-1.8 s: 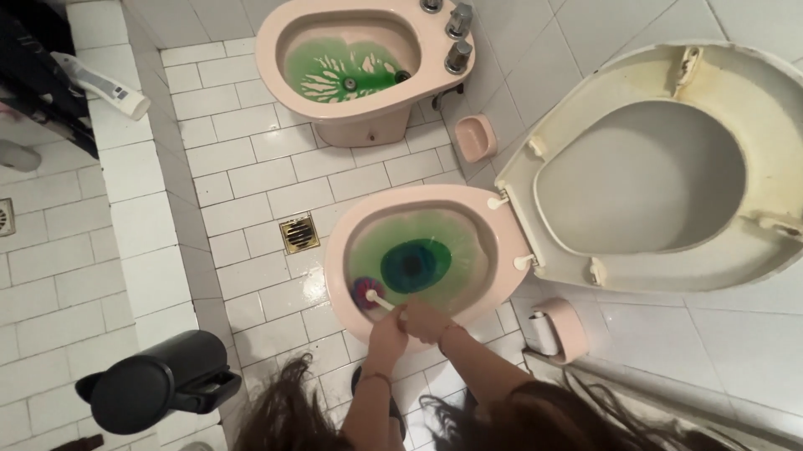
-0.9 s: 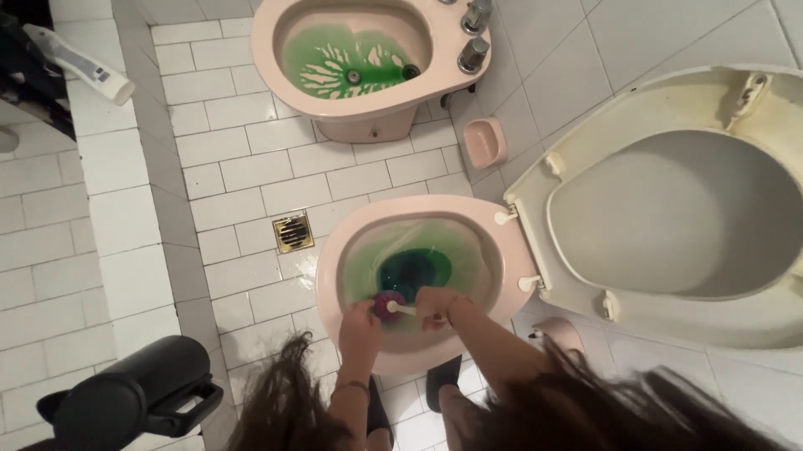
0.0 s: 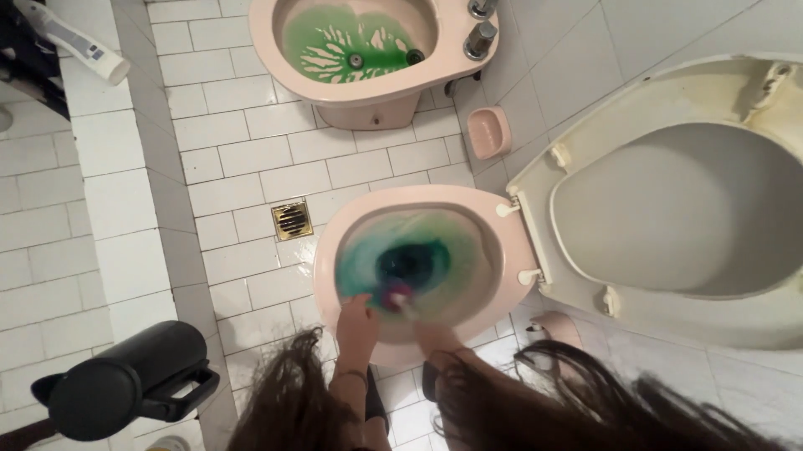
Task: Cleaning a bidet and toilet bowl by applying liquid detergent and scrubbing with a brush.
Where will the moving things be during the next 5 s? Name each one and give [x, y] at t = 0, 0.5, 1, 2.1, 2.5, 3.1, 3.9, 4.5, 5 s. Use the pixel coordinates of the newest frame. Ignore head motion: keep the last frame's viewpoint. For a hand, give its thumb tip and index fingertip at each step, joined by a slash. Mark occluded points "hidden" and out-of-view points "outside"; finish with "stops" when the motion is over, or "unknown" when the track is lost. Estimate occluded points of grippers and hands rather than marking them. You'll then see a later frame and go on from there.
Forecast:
toilet brush with white handle and pink-blue bristles: [400, 301] [367, 266] [468, 292] [359, 288] [474, 271] [473, 268] [464, 249] [458, 244] [457, 247]
left hand: [369, 310]/[370, 296] [359, 325]/[363, 311] [361, 315]/[362, 302] [376, 311]/[378, 299] [367, 319]/[371, 304] [376, 309]/[381, 296] [365, 314]/[369, 301] [379, 297]/[386, 288] [379, 303]/[382, 293]
right hand: [409, 330]/[407, 315] [372, 308]/[372, 291] [475, 323]/[477, 322] [393, 330]/[385, 309] [491, 311]/[494, 309] [485, 300]/[487, 303] [458, 251]/[458, 246] [443, 252]/[443, 248] [457, 243]/[453, 245]

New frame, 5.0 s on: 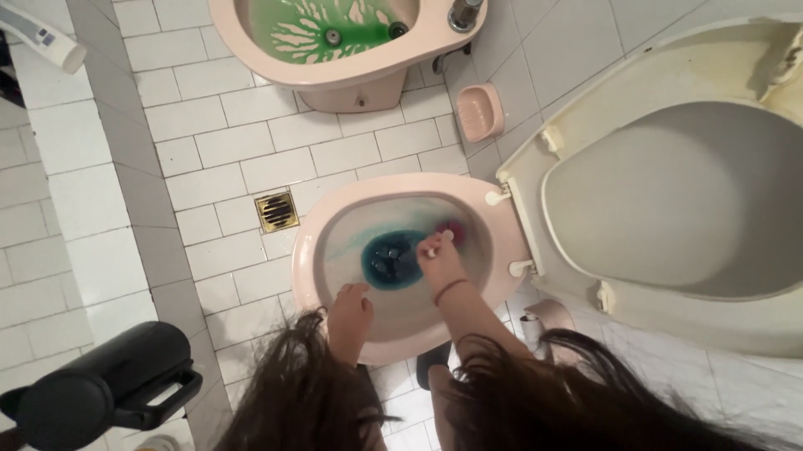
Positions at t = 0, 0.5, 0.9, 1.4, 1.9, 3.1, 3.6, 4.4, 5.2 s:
toilet brush with white handle and pink-blue bristles: [447, 237] [449, 235] [448, 234] [424, 283] [381, 276] [407, 316] [422, 248] [422, 256] [382, 271]
left hand: [363, 299]/[368, 288] [364, 300]/[371, 289] [359, 298]/[364, 286] [373, 308]/[378, 298] [357, 310]/[360, 302] [351, 330]/[357, 319] [352, 314]/[358, 303] stops
right hand: [446, 233]/[442, 234] [445, 247]/[446, 249] [445, 234]/[446, 231] [431, 288]/[446, 303] [400, 313]/[397, 293] [456, 335]/[444, 321] [456, 265]/[463, 267] [443, 261]/[447, 267] [392, 296]/[395, 287]

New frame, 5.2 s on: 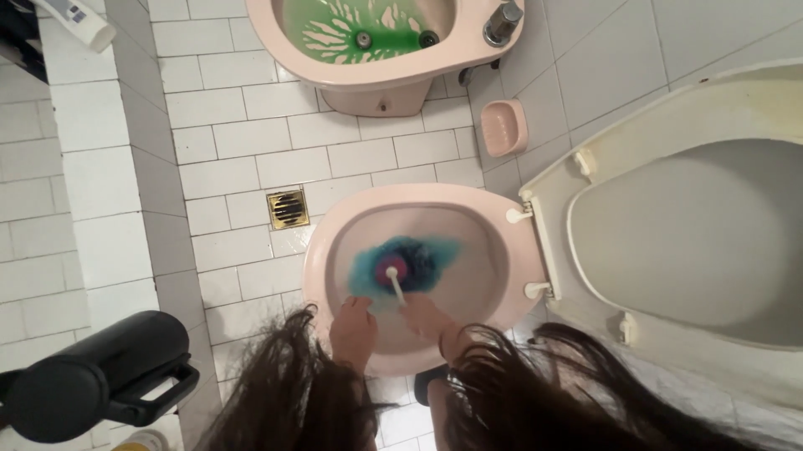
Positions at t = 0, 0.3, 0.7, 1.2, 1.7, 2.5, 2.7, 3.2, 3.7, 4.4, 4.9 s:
toilet brush with white handle and pink-blue bristles: [394, 277] [436, 264] [402, 270] [432, 282] [419, 322] [404, 328] [405, 333] [407, 305] [401, 314] [411, 308] [422, 295]
left hand: [366, 315]/[370, 305] [356, 315]/[360, 304] [362, 315]/[365, 306] [371, 314]/[376, 302] [375, 326]/[378, 311] [408, 262]/[396, 264] [403, 266]/[392, 260] [389, 299]/[378, 296] [379, 291]/[369, 292] [383, 294]/[372, 295] [387, 298]/[377, 298]
right hand: [403, 304]/[405, 294] [467, 270]/[471, 273] [400, 315]/[401, 314] [445, 321]/[448, 321] [458, 341]/[451, 325] [443, 322]/[433, 301] [436, 315]/[420, 301] [428, 304]/[417, 292] [432, 315]/[422, 301] [425, 309]/[419, 299] [454, 307]/[450, 292]

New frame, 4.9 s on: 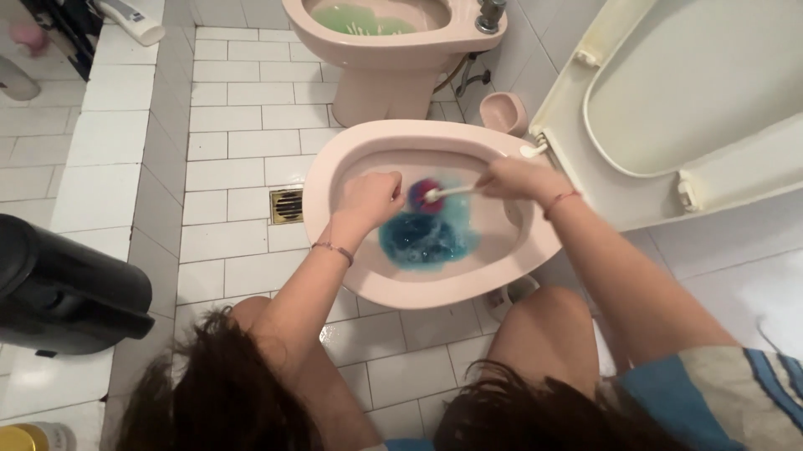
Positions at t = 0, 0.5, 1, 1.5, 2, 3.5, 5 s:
toilet brush with white handle and pink-blue bristles: [440, 193] [466, 224] [430, 248] [434, 238] [417, 231] [463, 164] [456, 164]
left hand: [401, 196]/[390, 199] [408, 194]/[396, 197] [409, 197]/[397, 199] [401, 188]/[389, 191] [398, 187]/[387, 190] [389, 183]/[381, 185] [388, 196]/[380, 198]
right hand: [479, 196]/[471, 190] [505, 232]/[499, 229] [450, 253]/[442, 247] [461, 244]/[448, 235] [452, 231]/[441, 221] [509, 176]/[509, 169] [500, 177]/[497, 170]

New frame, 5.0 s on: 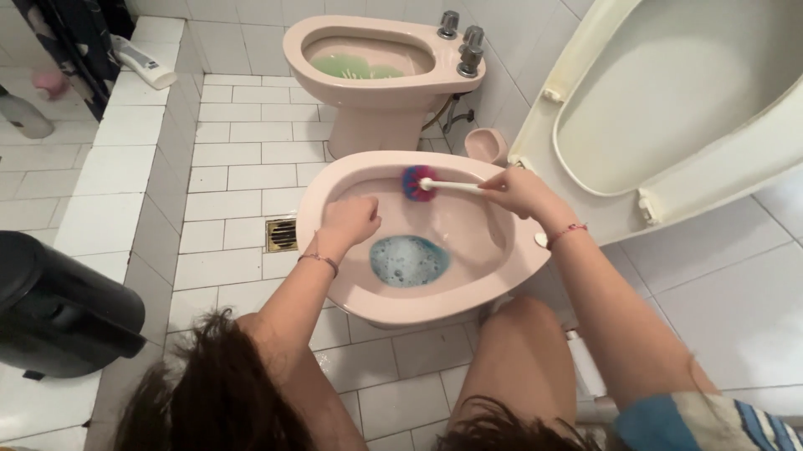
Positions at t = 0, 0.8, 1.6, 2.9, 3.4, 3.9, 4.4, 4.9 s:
toilet brush with white handle and pink-blue bristles: [438, 184] [477, 231] [412, 264] [409, 254] [409, 261] [412, 250] [417, 254] [414, 261]
left hand: [376, 216]/[369, 219] [387, 198]/[374, 212] [380, 194]/[369, 204] [351, 183]/[340, 196] [373, 201]/[361, 213] [368, 198]/[357, 213] [376, 202]/[366, 216] [379, 201]/[369, 215]
right hand: [478, 196]/[477, 190] [513, 237]/[498, 229] [459, 263]/[436, 257] [434, 253]/[427, 253] [436, 259]/[419, 257] [441, 251]/[420, 245] [435, 260]/[420, 253] [425, 250]/[422, 248]

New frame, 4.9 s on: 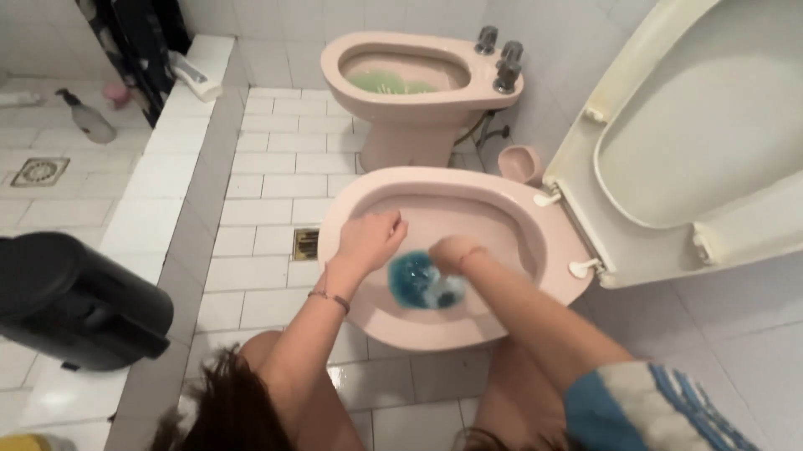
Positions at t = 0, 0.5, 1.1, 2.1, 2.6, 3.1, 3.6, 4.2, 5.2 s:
toilet brush with white handle and pink-blue bristles: [438, 283] [441, 283] [414, 248] [386, 266] [503, 255] [503, 213] [541, 229] [515, 212] [472, 279]
left hand: [403, 222]/[391, 236] [408, 228]/[395, 239] [398, 225]/[388, 236] [390, 220]/[379, 231] [407, 221]/[397, 231] [398, 227]/[388, 239] [397, 230]/[388, 241] [399, 233]/[391, 243] [392, 235]/[385, 241]
right hand: [450, 273]/[447, 270] [467, 285]/[449, 278] [462, 254]/[444, 245] [441, 276]/[426, 272] [523, 271]/[522, 279] [578, 194]/[545, 193] [624, 176]/[586, 189] [605, 175]/[566, 179] [523, 284]/[506, 267]

